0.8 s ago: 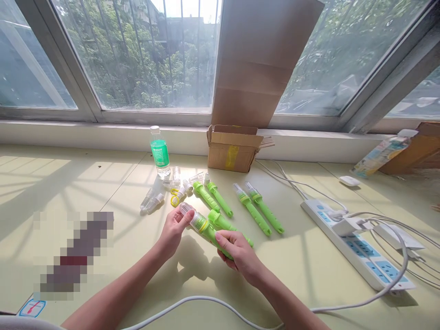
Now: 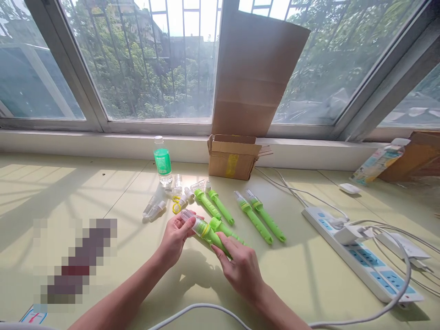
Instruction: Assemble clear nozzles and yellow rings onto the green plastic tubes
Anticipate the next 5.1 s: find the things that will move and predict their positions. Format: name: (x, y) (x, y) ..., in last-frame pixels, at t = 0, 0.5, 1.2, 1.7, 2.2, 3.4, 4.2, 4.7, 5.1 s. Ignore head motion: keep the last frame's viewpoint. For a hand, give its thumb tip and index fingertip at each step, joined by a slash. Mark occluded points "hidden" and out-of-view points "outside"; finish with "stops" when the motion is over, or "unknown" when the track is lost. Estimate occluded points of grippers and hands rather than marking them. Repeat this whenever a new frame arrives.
green plastic tube with clear nozzle and yellow ring: (208, 235) (211, 241) (208, 235) (209, 239) (208, 236) (207, 239) (207, 236) (224, 215) (256, 204)
left hand: (196, 218)/(196, 215) (197, 219)/(197, 217) (195, 217)/(197, 216) (196, 218)/(198, 214) (197, 219)/(201, 219) (199, 220)/(200, 221) (198, 222)/(201, 223) (206, 230)/(206, 223) (211, 240)/(214, 235)
right hand: (217, 247)/(215, 235) (216, 240)/(215, 258) (216, 245)/(211, 239) (214, 238)/(211, 256) (212, 247)/(208, 241) (213, 246)/(202, 259) (210, 245)/(202, 237) (233, 232)/(230, 217) (263, 218)/(263, 208)

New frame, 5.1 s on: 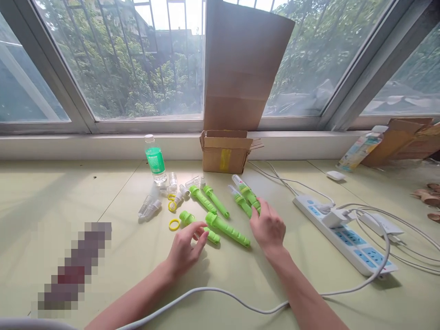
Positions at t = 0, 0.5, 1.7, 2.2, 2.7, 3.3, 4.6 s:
green plastic tube with clear nozzle and yellow ring: (250, 196) (251, 199) (250, 207) stops
left hand: (207, 235)/(209, 229) (204, 232)/(206, 223) (213, 241)/(206, 225) (217, 246)/(206, 218) (215, 247)/(204, 227) (197, 220)/(193, 212) (171, 213)/(176, 202)
right hand: (257, 209)/(257, 200) (258, 209)/(257, 202) (227, 220)/(225, 215) (221, 227)/(219, 221) (221, 230)/(219, 219) (222, 225)/(223, 215) (221, 226)/(222, 216)

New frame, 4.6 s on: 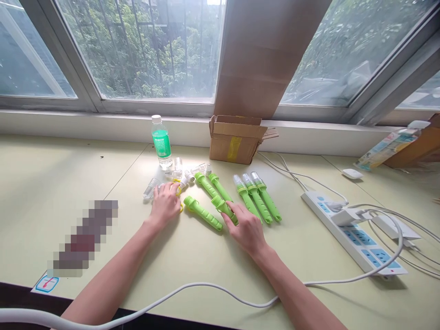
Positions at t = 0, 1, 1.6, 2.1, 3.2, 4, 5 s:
green plastic tube: (229, 212) (225, 215) (222, 217) (221, 217) (219, 221) (223, 220) (222, 219)
yellow plastic ring: (180, 206) (200, 201) (203, 205) (203, 205) (199, 208) (205, 207) (205, 209)
left hand: (175, 197)/(181, 186) (197, 205)/(203, 200) (199, 209)/(206, 204) (198, 208)/(204, 203) (200, 209)/(205, 206) (206, 213)/(209, 205) (210, 216)/(203, 213)
right hand: (225, 213)/(226, 204) (223, 217)/(222, 205) (220, 220)/(218, 208) stops

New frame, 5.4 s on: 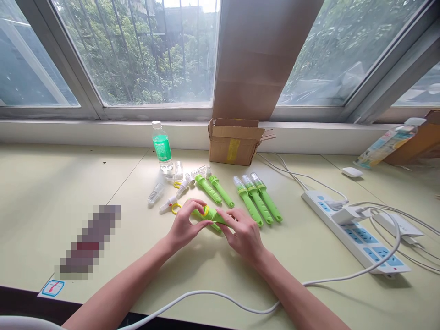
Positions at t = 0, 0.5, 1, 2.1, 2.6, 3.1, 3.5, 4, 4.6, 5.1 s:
left hand: (212, 222)/(203, 216) (214, 225)/(204, 218) (214, 224)/(206, 220) (216, 230)/(204, 221) (215, 231)/(204, 224) (214, 228)/(206, 220) (215, 228)/(203, 221) (213, 225)/(200, 219) stops
right hand: (221, 222)/(216, 210) (222, 224)/(217, 211) (222, 225)/(216, 211) (221, 227)/(214, 218) (222, 231)/(218, 216) (218, 232)/(216, 222) (217, 231)/(212, 222) (218, 229)/(213, 218) (219, 228)/(213, 227) (216, 232)/(217, 226)

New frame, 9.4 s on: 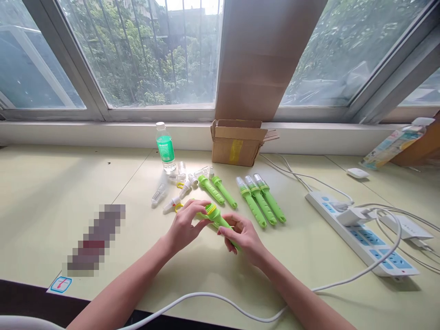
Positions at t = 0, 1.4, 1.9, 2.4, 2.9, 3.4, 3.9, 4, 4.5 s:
left hand: (210, 219)/(208, 216) (215, 222)/(209, 217) (213, 222)/(208, 217) (215, 223)/(209, 218) (216, 227)/(210, 216) (216, 225)/(209, 219) (213, 222)/(210, 217) stops
right hand: (219, 228)/(218, 225) (220, 226)/(219, 233) (218, 225)/(216, 222) (219, 226)/(218, 225) (220, 226)/(217, 228) (220, 227)/(218, 227) (223, 224)/(221, 227) (223, 224)/(221, 229) (223, 223)/(221, 238)

